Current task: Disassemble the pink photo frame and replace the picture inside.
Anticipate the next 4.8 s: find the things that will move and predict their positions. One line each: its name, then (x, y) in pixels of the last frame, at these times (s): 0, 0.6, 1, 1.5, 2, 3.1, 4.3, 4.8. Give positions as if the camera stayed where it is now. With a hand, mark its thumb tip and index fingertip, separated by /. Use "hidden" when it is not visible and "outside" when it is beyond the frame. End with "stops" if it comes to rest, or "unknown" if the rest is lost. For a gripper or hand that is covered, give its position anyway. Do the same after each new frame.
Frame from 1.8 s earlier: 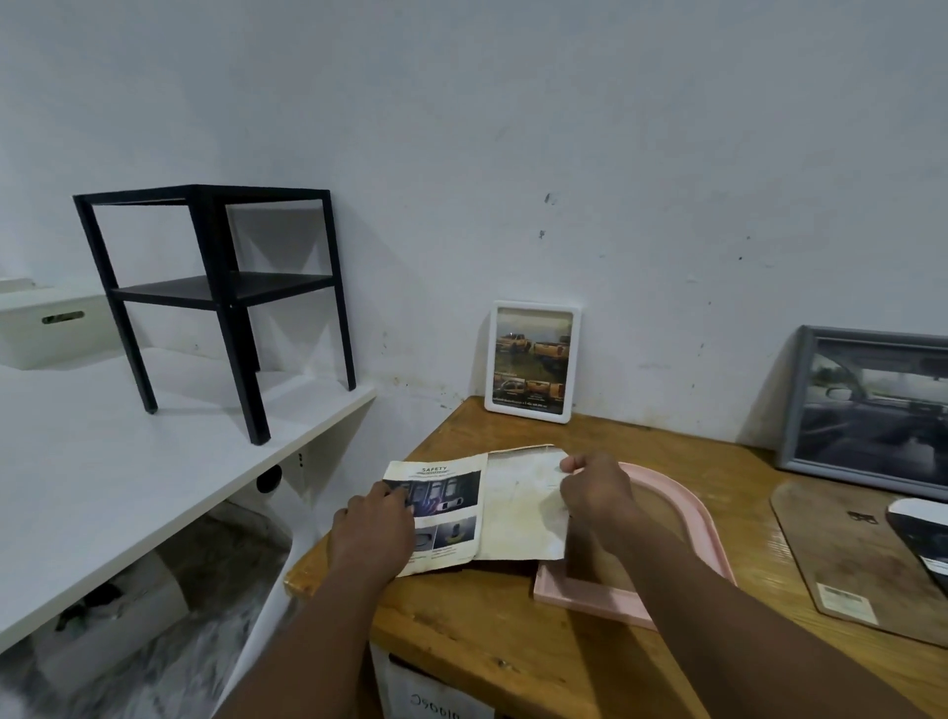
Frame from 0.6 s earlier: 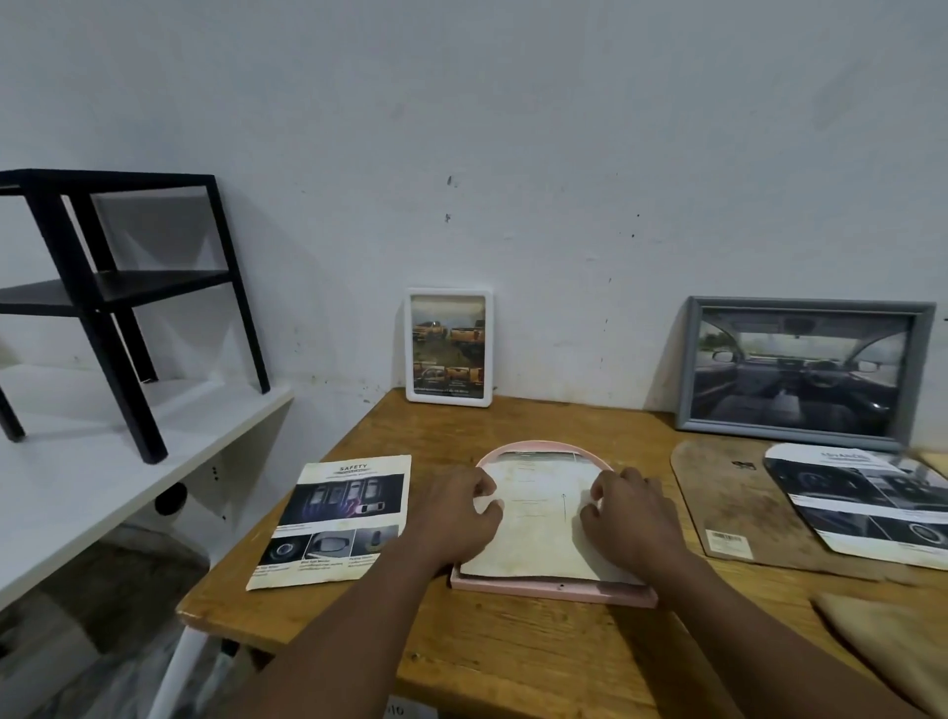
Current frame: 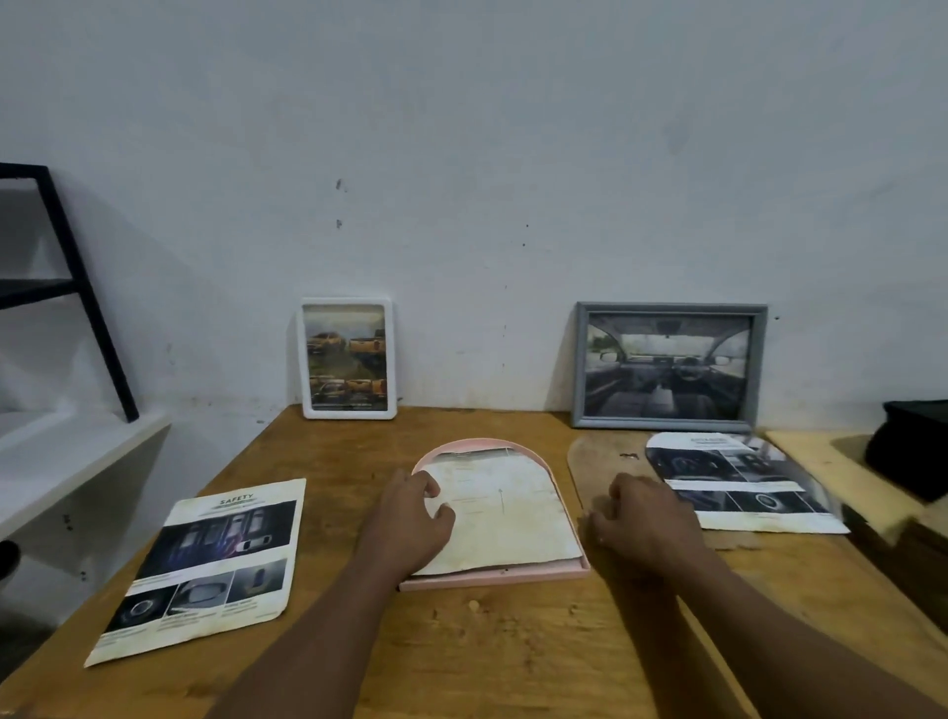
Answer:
arched Toyota truck picture with white back: (489, 510) (467, 507) (496, 507) (497, 506) (481, 506) (467, 512) hidden hidden
arched brown backing board: (615, 474) (624, 478) (627, 487) (628, 488) (607, 490) (552, 420) (480, 513) (481, 511)
arched car features brochure cutout: (738, 480) (738, 480) (755, 482) (774, 488) (752, 498) stops
left hand: (451, 500)/(440, 486) (424, 494)/(415, 481) (454, 491)/(445, 479) (455, 491)/(447, 479) (441, 493)/(431, 481) (416, 485)/(416, 472) (446, 482)/(445, 461) (461, 487)/(458, 458)
right hand: (581, 505)/(606, 494) (581, 498)/(587, 481) (634, 494)/(656, 483) (654, 506)/(690, 487) (616, 512)/(670, 492) (598, 416)/(611, 406) (492, 483)/(504, 466) (492, 484)/(498, 459)

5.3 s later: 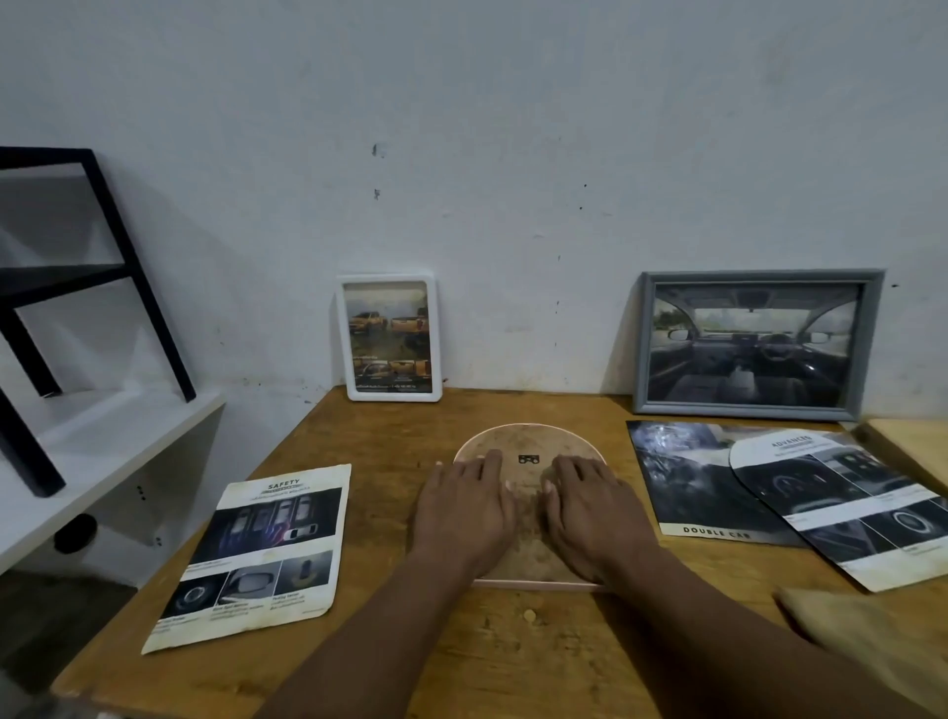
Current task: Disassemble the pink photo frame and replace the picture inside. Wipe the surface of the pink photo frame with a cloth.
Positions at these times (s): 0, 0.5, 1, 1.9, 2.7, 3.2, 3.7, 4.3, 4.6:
pink arched photo frame: (533, 508) (533, 508) (539, 509) (633, 478) (575, 547) (579, 548) (561, 546) (593, 558) (577, 551)
arched Toyota truck picture with white back: hidden hidden hidden (632, 463) (574, 534) (577, 535) (555, 534) (619, 573) (565, 566)
tan wiping cloth: (874, 640) (874, 640) (874, 640) (874, 640) (874, 640) (874, 640) (947, 718) (754, 543) (552, 455)
left hand: (512, 480)/(499, 445) (515, 461)/(503, 416) (521, 466)/(508, 425) (587, 309)/(599, 345) (517, 482)/(500, 461) (535, 477)/(523, 447) (729, 553)/(719, 493) (581, 473)/(587, 432) (488, 485)/(489, 432)
right hand: (544, 482)/(551, 469) (541, 460)/(543, 438) (541, 455)/(550, 421) (634, 310)/(623, 311) (644, 509)/(643, 480) (655, 506)/(648, 484) (818, 589)/(804, 568) (709, 496)/(694, 471) (561, 465)/(539, 447)

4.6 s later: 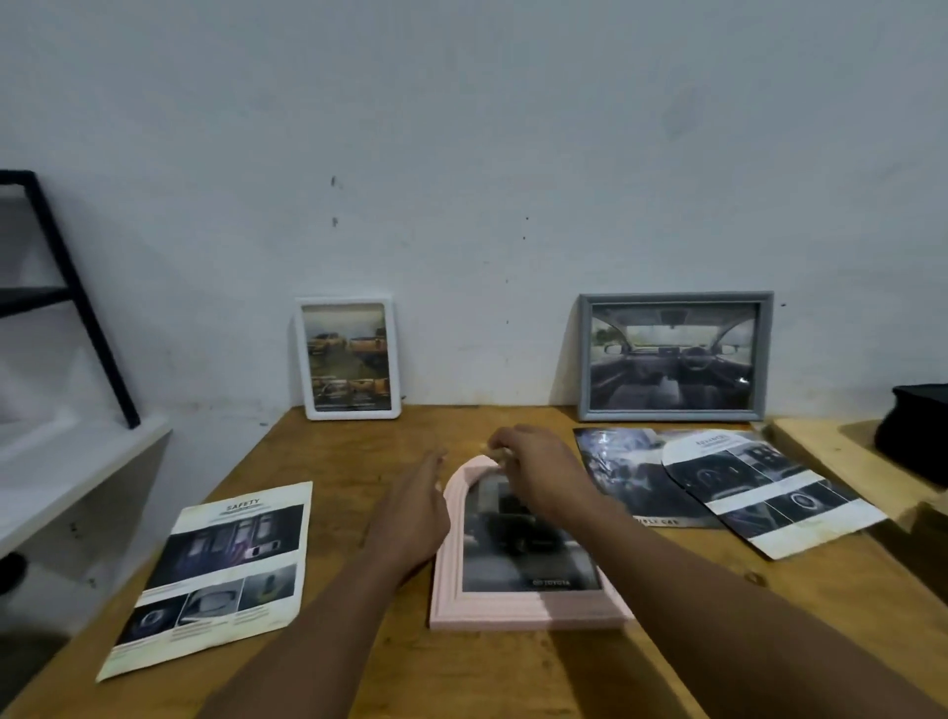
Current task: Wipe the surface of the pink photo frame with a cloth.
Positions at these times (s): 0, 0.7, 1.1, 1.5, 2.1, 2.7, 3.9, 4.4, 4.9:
tan wiping cloth: (501, 454) (516, 488) (522, 515) (488, 541) (501, 575) (498, 566) (534, 485) (540, 530) (502, 557)
left hand: (446, 491)/(446, 441) (464, 492)/(459, 427) (469, 488)/(469, 453) (473, 488)/(471, 451) (469, 487)/(468, 455) (468, 487)/(467, 456) (469, 481)/(457, 437) stops
right hand: (511, 468)/(492, 453) (515, 522)/(509, 509) (537, 550)/(521, 513) (511, 579)/(482, 537) (540, 594)/(500, 566) (468, 593)/(473, 577) (499, 521)/(525, 479) (542, 570)/(538, 517) (527, 592)/(496, 568)

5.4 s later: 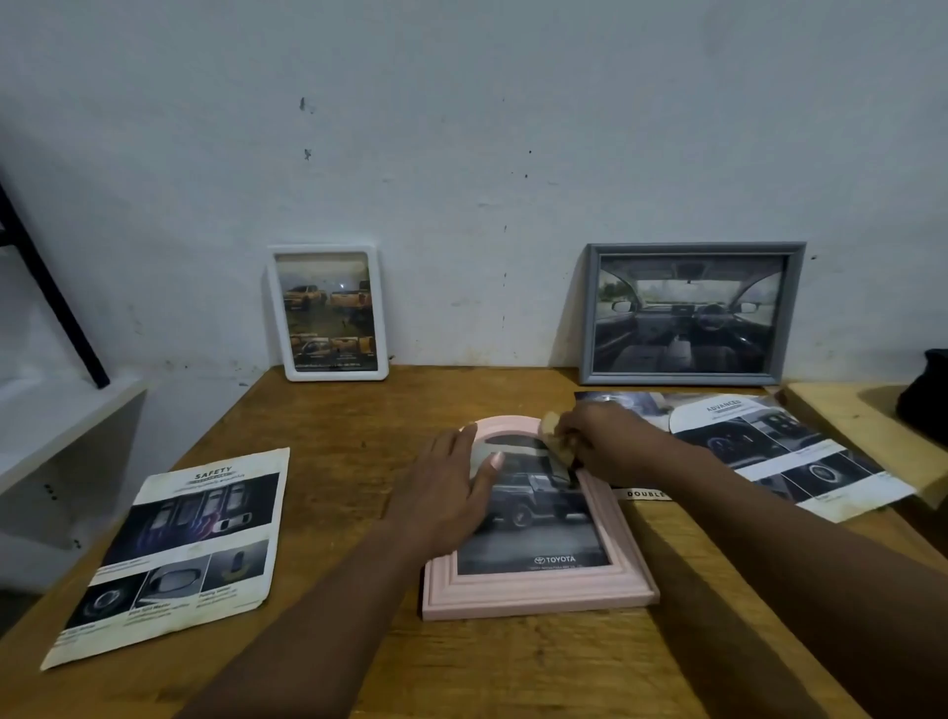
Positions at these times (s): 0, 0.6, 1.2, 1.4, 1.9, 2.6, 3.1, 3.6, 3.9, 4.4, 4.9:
pink arched photo frame: (530, 519) (530, 519) (530, 519) (530, 519) (530, 519) (530, 519) (530, 519) (530, 519) (530, 519) (530, 516) (514, 472)
arched Toyota truck picture with white back: (527, 507) (527, 507) (527, 507) (527, 507) (527, 507) (527, 507) (527, 507) (527, 507) (527, 507) (529, 507) (515, 460)
tan wiping cloth: (560, 440) (597, 505) (482, 623) (501, 635) (465, 534) (473, 433) (515, 421) (603, 504) (647, 567) (696, 597) (696, 597)
left hand: (499, 455)/(478, 424) (504, 498)/(475, 439) (490, 458)/(470, 426) (545, 573)/(519, 473) (479, 548)/(461, 488) (468, 424)/(446, 381) (451, 476)/(445, 418) (449, 477)/(435, 428) (455, 477)/(432, 429) (484, 496)/(463, 483) (455, 445)/(435, 412)
right hand: (573, 440)/(558, 431) (609, 534)/(599, 485) (503, 570)/(478, 529) (576, 474)/(561, 468) (553, 518)/(573, 461) (541, 454)/(537, 419) (531, 435)/(522, 428) (618, 522)/(614, 536) (679, 556)/(675, 579) (590, 514)/(604, 509) (581, 472)/(597, 444)

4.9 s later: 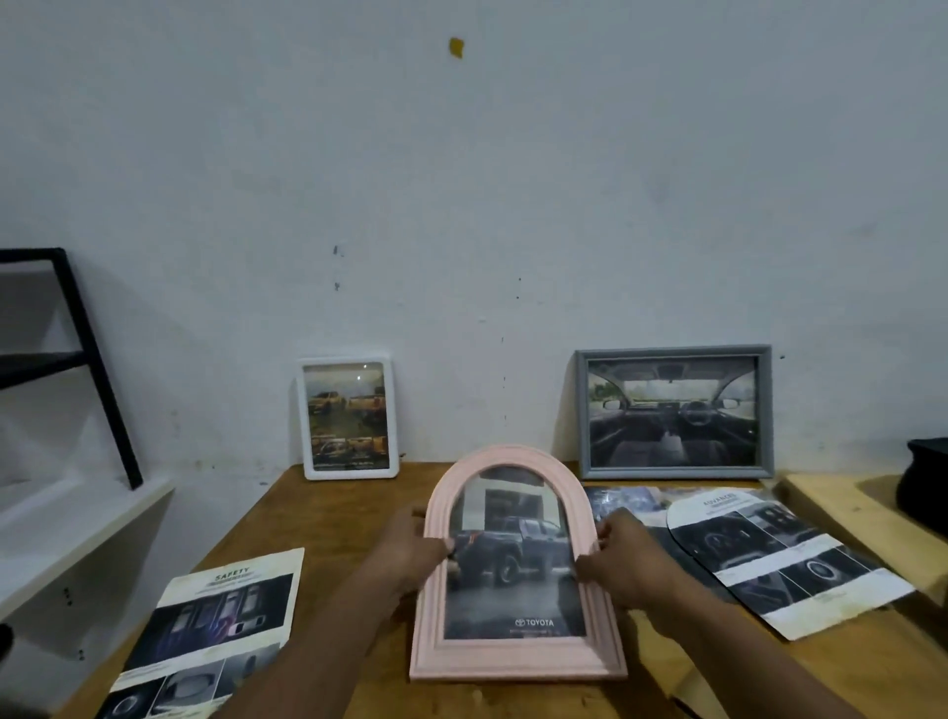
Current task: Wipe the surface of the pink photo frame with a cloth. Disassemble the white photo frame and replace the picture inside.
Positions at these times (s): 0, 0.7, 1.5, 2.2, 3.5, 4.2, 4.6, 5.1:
pink arched photo frame: (512, 566) (489, 403) stops
arched Toyota truck picture with white back: (512, 554) (490, 402) stops
white rectangular photo frame: (348, 418) (348, 418) (348, 418) (349, 417) (542, 552) (595, 547) (545, 588) (547, 600)
rectangular brown backing board with stand: hidden hidden hidden hidden hidden (656, 570) (548, 583) (546, 596)
left hand: (456, 539)/(438, 507) (446, 397)/(428, 364) (432, 420)/(410, 377) (316, 421)/(301, 415) (470, 555)/(469, 566) (504, 472)/(517, 495) (472, 532)/(473, 542) (473, 558)/(485, 563)
right hand: (574, 566)/(588, 538) (534, 420)/(543, 393) (513, 407)/(524, 389) (386, 419)/(388, 418) (597, 520)/(597, 544) (564, 478)/(583, 480) (533, 524)/(546, 528) (553, 574)/(578, 565)

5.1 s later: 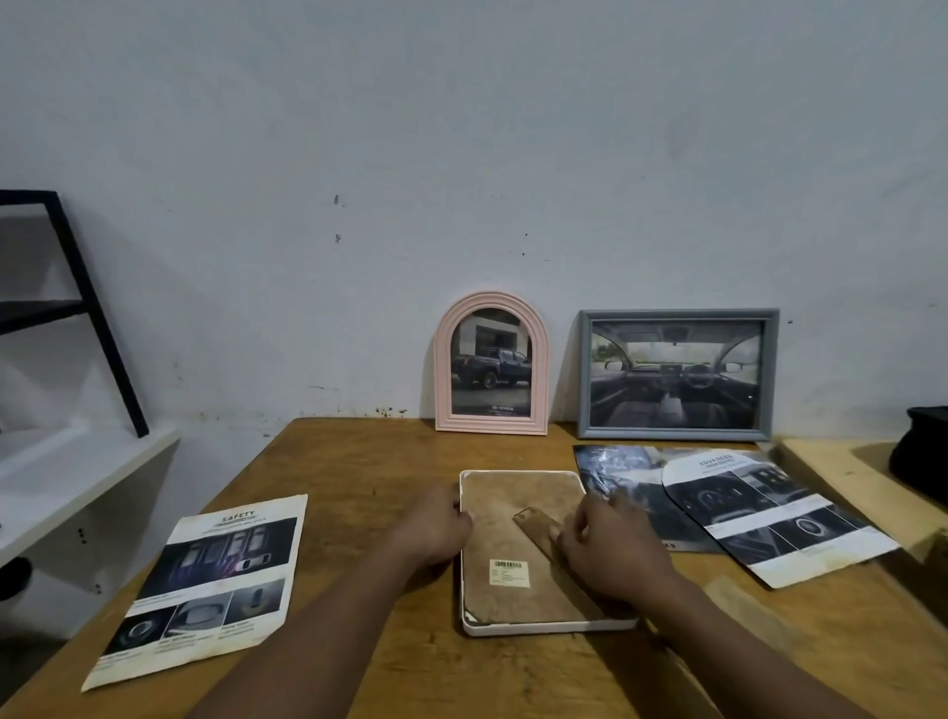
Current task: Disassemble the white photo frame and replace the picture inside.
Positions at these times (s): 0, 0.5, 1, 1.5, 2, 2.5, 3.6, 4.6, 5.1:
white rectangular photo frame: (542, 551) (535, 553) (531, 550) (531, 549) (530, 550) (531, 563) (541, 557) (479, 534) (453, 531)
rectangular brown backing board with stand: (541, 547) (534, 550) (530, 547) (530, 546) (529, 547) (533, 522) (550, 488) (626, 509) (582, 494)
left hand: (471, 511)/(483, 516) (466, 512)/(478, 475) (470, 513)/(463, 473) (467, 514)/(453, 478) (468, 514)/(467, 500) (461, 514)/(463, 490) (480, 527)/(469, 480) (418, 512)/(423, 473) (416, 508)/(400, 477)
right hand: (549, 527)/(573, 520) (531, 532)/(540, 513) (530, 527)/(538, 513) (532, 525)/(540, 515) (530, 525)/(539, 512) (541, 509)/(542, 497) (561, 464)/(554, 456) (609, 500)/(618, 482) (576, 490)/(579, 464)

